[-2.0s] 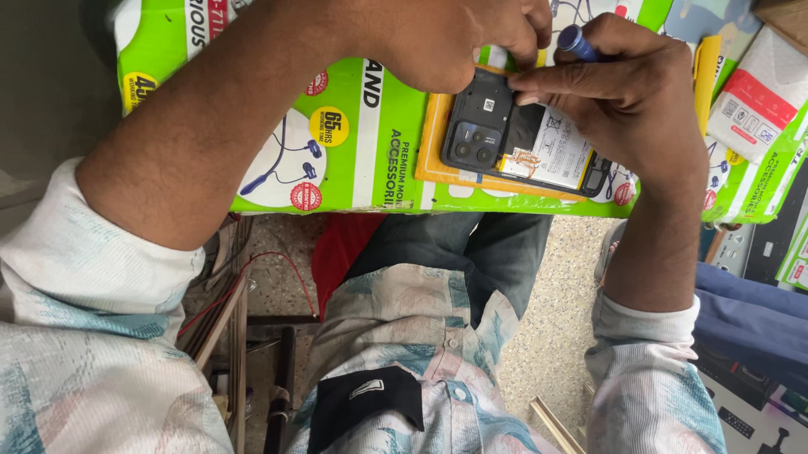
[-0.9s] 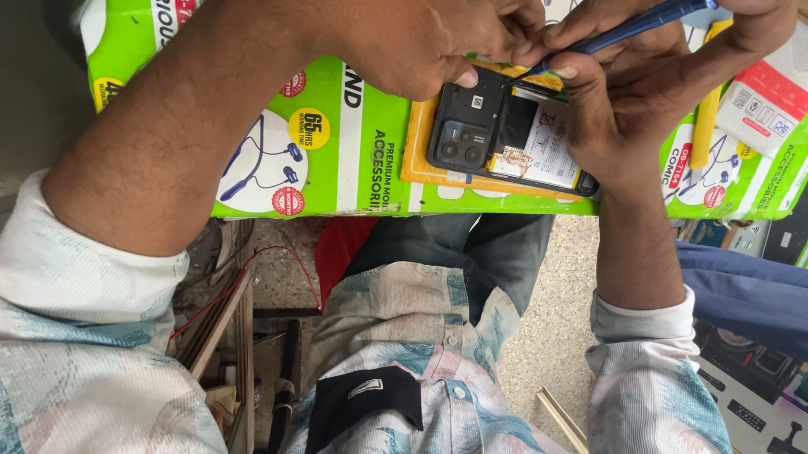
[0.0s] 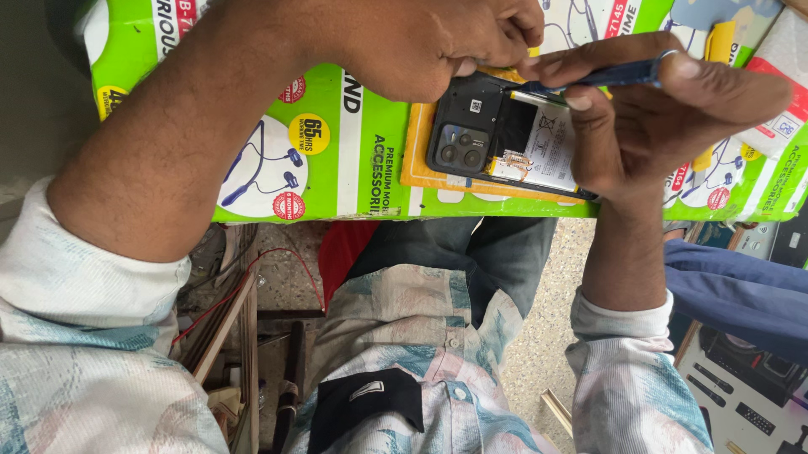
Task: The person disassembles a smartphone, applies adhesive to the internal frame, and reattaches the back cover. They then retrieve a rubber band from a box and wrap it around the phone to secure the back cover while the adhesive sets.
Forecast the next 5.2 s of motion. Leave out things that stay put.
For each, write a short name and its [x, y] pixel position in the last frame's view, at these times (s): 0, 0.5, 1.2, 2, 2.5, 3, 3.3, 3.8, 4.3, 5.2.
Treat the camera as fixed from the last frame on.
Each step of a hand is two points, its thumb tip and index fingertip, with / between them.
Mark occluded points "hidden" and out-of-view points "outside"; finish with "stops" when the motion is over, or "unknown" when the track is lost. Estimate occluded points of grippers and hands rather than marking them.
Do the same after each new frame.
blue screwdriver: [600, 76] [600, 72] [595, 77] [741, 74] [749, 73] [750, 55] [747, 43] [742, 51] [713, 26] outside
left hand: [446, 67]/[513, 64] [430, 66]/[513, 67] [418, 111]/[515, 69] [403, 147]/[507, 46] [415, 146]/[519, 41] [409, 146]/[526, 71] [407, 144]/[528, 65] [409, 146]/[521, 72] [445, 146]/[538, 74] [453, 139]/[529, 22]
right hand: [554, 91]/[662, 66] [565, 86]/[690, 62] [553, 90]/[667, 73] [749, 48]/outside [756, 51]/outside [661, 107]/[674, 75] [669, 103]/[677, 75] [659, 91]/[668, 73] [611, 84]/[620, 86] [492, 88]/[499, 59]

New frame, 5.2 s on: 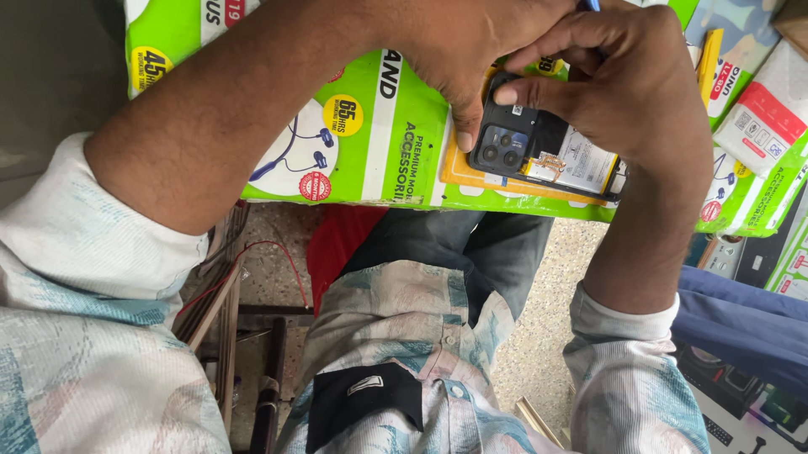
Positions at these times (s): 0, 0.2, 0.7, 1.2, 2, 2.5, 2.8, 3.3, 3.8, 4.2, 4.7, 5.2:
blue screwdriver: [592, 6] [588, 4] [673, 46] [607, 71] [575, 99] [577, 91] [588, 102] [560, 105] [541, 107] [551, 99] [548, 84] [704, 179]
left hand: [463, 139]/[544, 32] [463, 144]/[545, 38] [465, 134]/[546, 46] [460, 141]/[534, 49] [460, 140]/[522, 56] [457, 140]/[542, 57] [454, 141]/[530, 51] [460, 139]/[529, 45] [452, 134]/[513, 53] [454, 135]/[513, 52] [450, 134]/[511, 55] [434, 130]/[490, 52]
right hand: [509, 90]/[518, 63] [503, 91]/[511, 63] [572, 73]/[659, 36] [540, 83]/[714, 57] [553, 98]/[655, 78] [571, 103]/[668, 78] [556, 113]/[665, 78] [489, 119]/[620, 57] [512, 120]/[597, 73] [515, 98]/[635, 45] [500, 103]/[645, 59] [662, 158]/[781, 209]

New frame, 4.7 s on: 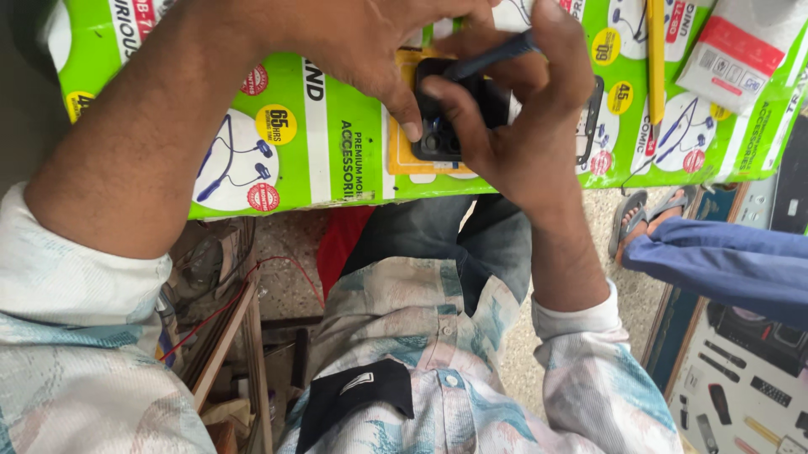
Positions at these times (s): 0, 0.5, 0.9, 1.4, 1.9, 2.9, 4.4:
blue screwdriver: [482, 59] [688, 128] [687, 140] [659, 142] [662, 142] [629, 58] hidden
left hand: [417, 126]/[462, 36] [403, 124]/[447, 36] [400, 129]/[407, 52] [405, 133]/[407, 67] [400, 133]/[383, 72] [406, 133]/[476, 46] [484, 70]/[519, 46]
right hand: [451, 86]/[552, 16] [640, 113]/[775, 146] [631, 126]/[774, 164] [631, 138]/[775, 164] [625, 131]/[746, 146] [559, 101]/[570, 78] outside

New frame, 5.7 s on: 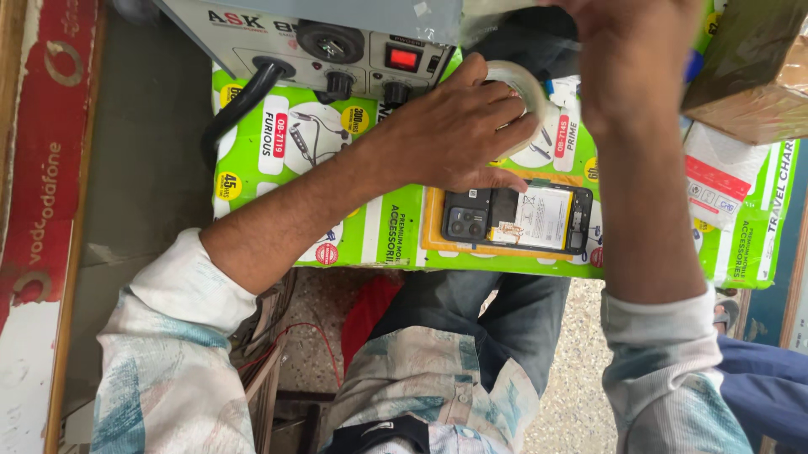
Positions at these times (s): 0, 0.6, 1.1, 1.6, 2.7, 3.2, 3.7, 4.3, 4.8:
roll of clear tape: [502, 110] [493, 120] [493, 120] [493, 120] [493, 120] [486, 123] [506, 133] [513, 138] [515, 138]
small piece of clear tape: hidden hidden hidden hidden hidden [616, 206] [590, 199] [546, 194] [543, 195]
left hand: [517, 191]/[515, 126] [516, 153]/[527, 62] [530, 319]/[569, 317] unknown
right hand: outside/[609, 6] [625, 86]/[646, 73] [684, 283]/[718, 263] [702, 324]/[723, 308] [768, 191]/[754, 212] [625, 211]/[647, 197] [607, 203]/[641, 203] [553, 196]/[592, 214] [547, 198]/[582, 224]

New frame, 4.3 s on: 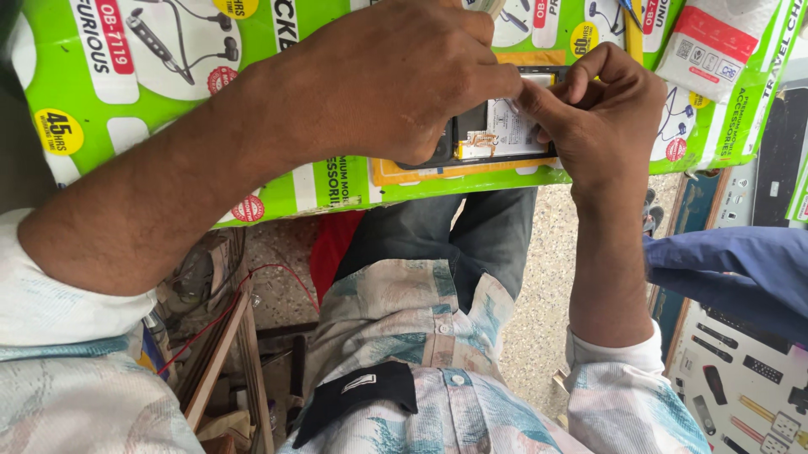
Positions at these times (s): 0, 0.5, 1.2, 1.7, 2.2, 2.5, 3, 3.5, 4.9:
roll of clear tape: [473, 6] [475, 6] [477, 8] [475, 7] [469, 9] [465, 10] [458, 12] [703, 75] [778, 75]
left hand: [439, 114]/[481, 92] [438, 101]/[517, 56] [461, 109]/[469, 101] [447, 102]/[457, 95] [432, 107]/[468, 105] [471, 62]/[518, 48] unknown
right hand: [525, 84]/[573, 100] [518, 86]/[560, 115] [526, 78]/[569, 116] [501, 91]/[555, 116] [528, 83]/[578, 111] [567, 81]/[607, 101] [508, 40]/[508, 16] [688, 135]/[705, 120] unknown

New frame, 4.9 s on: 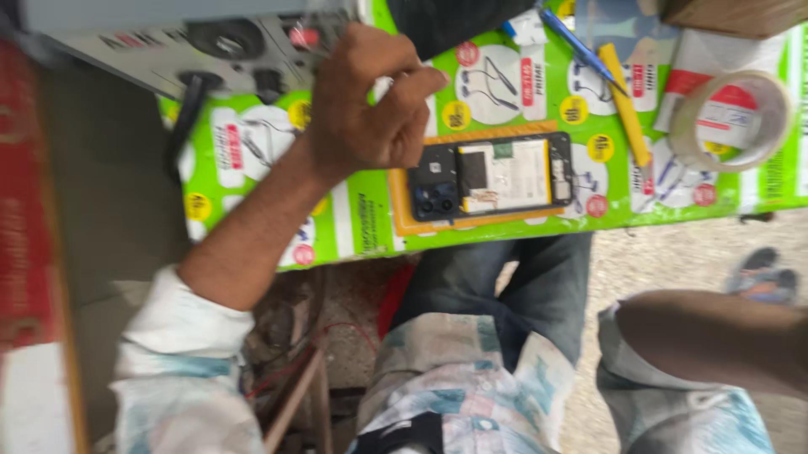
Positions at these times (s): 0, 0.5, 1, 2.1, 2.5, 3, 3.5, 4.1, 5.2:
blue T-7000 glue tube: [524, 28] [524, 28] [524, 28] [520, 23] [663, 92] [594, 159] [637, 177] [634, 144] [506, 131]
left hand: [404, 82]/[434, 81] [404, 99]/[426, 93] [422, 107]/[437, 97] [422, 95]/[434, 98] [475, 118]/[480, 66] [516, 178]/[525, 131] [489, 188]/[513, 98] [437, 185]/[473, 82] [429, 184]/[476, 95]

